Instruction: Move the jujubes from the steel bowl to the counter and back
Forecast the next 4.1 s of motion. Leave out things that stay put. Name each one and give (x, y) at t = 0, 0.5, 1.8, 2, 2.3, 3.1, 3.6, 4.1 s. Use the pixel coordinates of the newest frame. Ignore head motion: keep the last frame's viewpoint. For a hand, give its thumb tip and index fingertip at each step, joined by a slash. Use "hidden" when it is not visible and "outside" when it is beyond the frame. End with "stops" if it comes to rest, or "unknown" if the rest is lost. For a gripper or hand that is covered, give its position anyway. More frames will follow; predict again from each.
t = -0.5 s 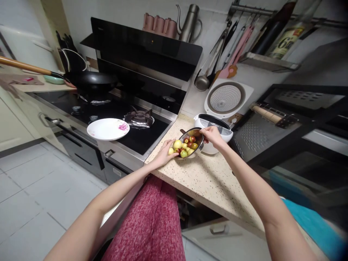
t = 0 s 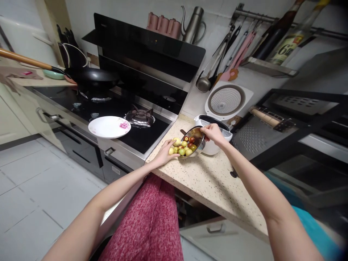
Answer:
steel bowl: (192, 142) (193, 141) (206, 158) (213, 170) (210, 180) (189, 181) (190, 182) (192, 186)
left hand: (180, 155)/(177, 141) (179, 155)/(177, 140) (183, 163)/(187, 155) (183, 161)/(187, 153) (182, 156)/(186, 149) (175, 146)/(182, 146) (176, 159)/(183, 167) (175, 167)/(182, 172)
right hand: (200, 131)/(204, 135) (198, 128)/(200, 133) (217, 146)/(226, 154) (225, 159)/(240, 170) (227, 170)/(235, 183) (199, 165)/(205, 173) (195, 157)/(190, 156) (188, 162)/(183, 161)

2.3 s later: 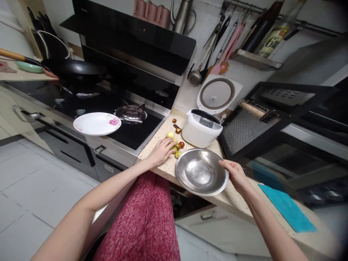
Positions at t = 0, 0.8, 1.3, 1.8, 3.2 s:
steel bowl: (201, 172) (181, 174) (183, 175) (184, 178) (189, 178)
left hand: (174, 150)/(178, 143) (167, 140)/(174, 140) (168, 153)/(175, 161) (167, 161)/(174, 165) (173, 160)/(179, 166)
right hand: (217, 161)/(225, 173) (191, 158)/(197, 165) (187, 150)/(182, 150) (181, 156)/(176, 155) (184, 166)/(178, 164)

